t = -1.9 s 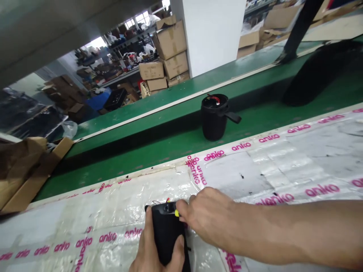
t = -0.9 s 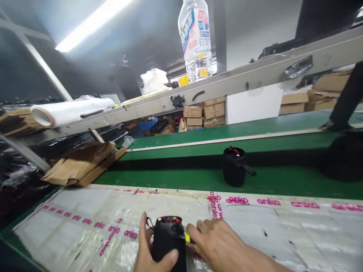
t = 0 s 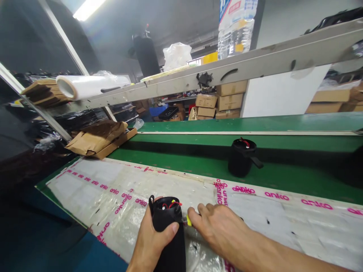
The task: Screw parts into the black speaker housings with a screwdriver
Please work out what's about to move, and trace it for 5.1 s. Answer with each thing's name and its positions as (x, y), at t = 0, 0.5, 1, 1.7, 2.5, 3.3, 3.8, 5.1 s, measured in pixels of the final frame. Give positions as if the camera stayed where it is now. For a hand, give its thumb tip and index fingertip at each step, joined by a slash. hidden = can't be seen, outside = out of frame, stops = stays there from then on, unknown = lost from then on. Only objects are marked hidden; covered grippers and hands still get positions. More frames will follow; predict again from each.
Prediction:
yellow and black utility knife: (190, 221) (184, 221) (183, 223) (182, 223) (188, 223) (185, 224) (186, 227) (209, 147)
black speaker housing: (168, 236) (167, 236) (167, 237) (167, 235) (155, 233) (159, 224) (166, 214) (148, 175)
black speaker housing: (242, 157) (242, 157) (242, 157) (242, 157) (242, 157) (242, 157) (242, 157) (206, 158)
left hand: (176, 219)/(165, 200) (170, 218)/(154, 198) (171, 217)/(153, 199) (170, 216)/(149, 200) (140, 204)/(147, 204) (131, 205)/(152, 195) (147, 210)/(152, 198) (144, 186)/(123, 182)
right hand: (208, 222)/(192, 216) (193, 222)/(188, 221) (192, 227)/(186, 225) (188, 231)/(185, 228) (185, 228)/(185, 225) (176, 245)/(172, 221) (185, 237)/(179, 215) (208, 151)/(208, 148)

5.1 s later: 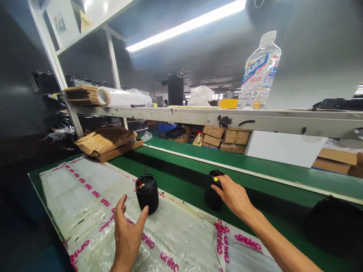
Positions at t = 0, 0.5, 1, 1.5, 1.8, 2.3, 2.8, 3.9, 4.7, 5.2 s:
yellow and black utility knife: (217, 180) (198, 221) (177, 263) (176, 261) (177, 260) (180, 263) (200, 263) outside outside outside
black speaker housing: (214, 191) (179, 265) outside outside outside outside outside (200, 266) (196, 260) (196, 267)
left hand: (145, 206)/(125, 195) (183, 263)/(177, 206) (149, 250)/(140, 227) (156, 251)/(146, 226) (158, 251)/(146, 225) (163, 255)/(149, 226) (164, 246)/(153, 225) outside/(182, 240) outside/(179, 235) outside/(179, 237)
right hand: (215, 184)/(215, 180) (187, 237)/(198, 235) outside/(172, 268) (175, 270)/(175, 265) (177, 270)/(176, 265) (180, 270)/(180, 268) (193, 262)/(188, 257) outside outside outside

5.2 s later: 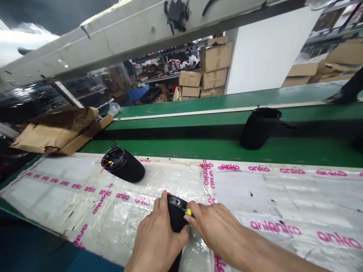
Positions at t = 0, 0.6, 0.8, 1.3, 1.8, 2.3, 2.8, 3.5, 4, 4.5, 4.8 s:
yellow and black utility knife: (189, 212) (191, 213) (191, 213) (192, 215) (191, 213) (195, 209) (194, 214) (193, 214) (196, 214) (199, 209) (198, 213)
black speaker housing: (176, 220) (177, 220) (178, 219) (178, 219) (178, 219) (178, 223) (179, 223) (179, 222) (178, 224) (175, 231) (177, 228)
left hand: (180, 222)/(166, 193) (180, 222)/(166, 193) (181, 222)/(167, 193) (181, 219)/(166, 192) (179, 222)/(167, 192) (180, 222)/(165, 192) (181, 223)/(167, 195) (180, 222)/(166, 194) (179, 221)/(164, 195) (174, 228)/(161, 203) (179, 230)/(163, 199)
right hand: (188, 217)/(193, 217) (189, 217)/(193, 218) (190, 216)/(194, 218) (198, 220)/(196, 216) (194, 216)/(194, 216) (193, 213)/(197, 215) (193, 220)/(198, 221) (194, 220)/(198, 219) (193, 216)/(197, 217) (196, 213)/(200, 216) (196, 217)/(201, 220)

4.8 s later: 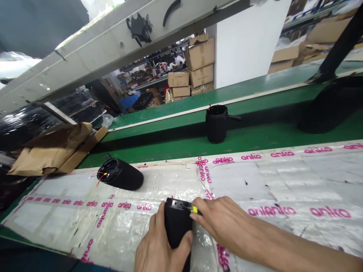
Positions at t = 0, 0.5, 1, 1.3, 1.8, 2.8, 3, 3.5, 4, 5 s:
yellow and black utility knife: (196, 210) (192, 209) (191, 210) (191, 210) (188, 210) (189, 209) (194, 200) (193, 210) (193, 211) (193, 200)
black speaker housing: (178, 228) (177, 224) (176, 223) (176, 222) (175, 222) (173, 226) (175, 229) (181, 226) (181, 225) (154, 242)
left hand: (180, 229)/(162, 202) (177, 224)/(161, 197) (177, 224)/(160, 197) (177, 223)/(160, 197) (177, 221)/(160, 197) (176, 223)/(160, 196) (177, 225)/(160, 198) (183, 228)/(164, 197) (182, 227)/(166, 196) (154, 234)/(138, 208)
right hand: (194, 214)/(199, 216) (191, 213)/(197, 215) (190, 215)/(194, 215) (190, 215)/(193, 214) (190, 214)/(192, 214) (188, 215)/(193, 215) (190, 208)/(193, 208) (192, 215)/(197, 216) (193, 216)/(198, 216) (188, 206)/(191, 210)

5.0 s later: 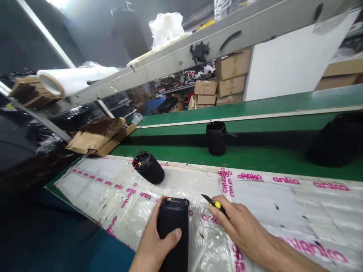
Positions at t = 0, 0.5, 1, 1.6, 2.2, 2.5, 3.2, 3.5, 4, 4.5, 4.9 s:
yellow and black utility knife: (217, 205) (216, 161) (216, 128) (223, 163) (209, 205) (208, 214) (205, 215) (206, 216) (204, 215) (206, 213) (222, 203)
black speaker housing: (173, 233) (112, 195) (125, 170) stops
black speaker housing: (216, 138) (216, 138) (210, 139) (197, 182) (188, 222) stops
left hand: (178, 224)/(162, 198) (119, 186)/(84, 186) (129, 167)/(105, 165) (176, 205)/(167, 181) (188, 220)/(175, 194) (190, 216)/(178, 196) (190, 215)/(179, 196) (190, 216)/(179, 194) (190, 216)/(177, 194) (190, 215)/(178, 194) (190, 215)/(176, 192)

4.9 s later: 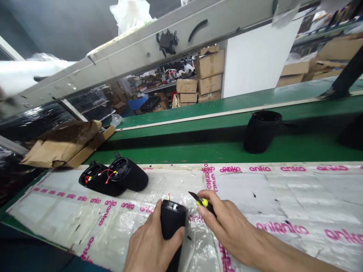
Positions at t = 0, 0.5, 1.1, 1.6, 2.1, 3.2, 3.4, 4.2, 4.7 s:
yellow and black utility knife: (204, 202) (196, 206) (195, 209) (190, 206) (198, 207) (196, 211) (197, 212) (195, 211) (195, 210)
black speaker housing: (173, 229) (179, 220) (180, 220) (176, 218) (181, 221) stops
left hand: (175, 221)/(159, 198) (180, 226)/(164, 196) (179, 226)/(165, 195) (176, 224)/(163, 194) (180, 228)/(167, 196) (182, 231)/(169, 197) (183, 229)/(169, 197) (182, 227)/(167, 196) (183, 223)/(170, 193)
right hand: (201, 205)/(197, 198) (195, 210)/(196, 208) (194, 215)/(198, 212) (188, 210)/(193, 207) (196, 212)/(201, 212) (198, 215)/(202, 215) (199, 217)/(201, 215) (198, 216)/(198, 212) (196, 214)/(201, 214)

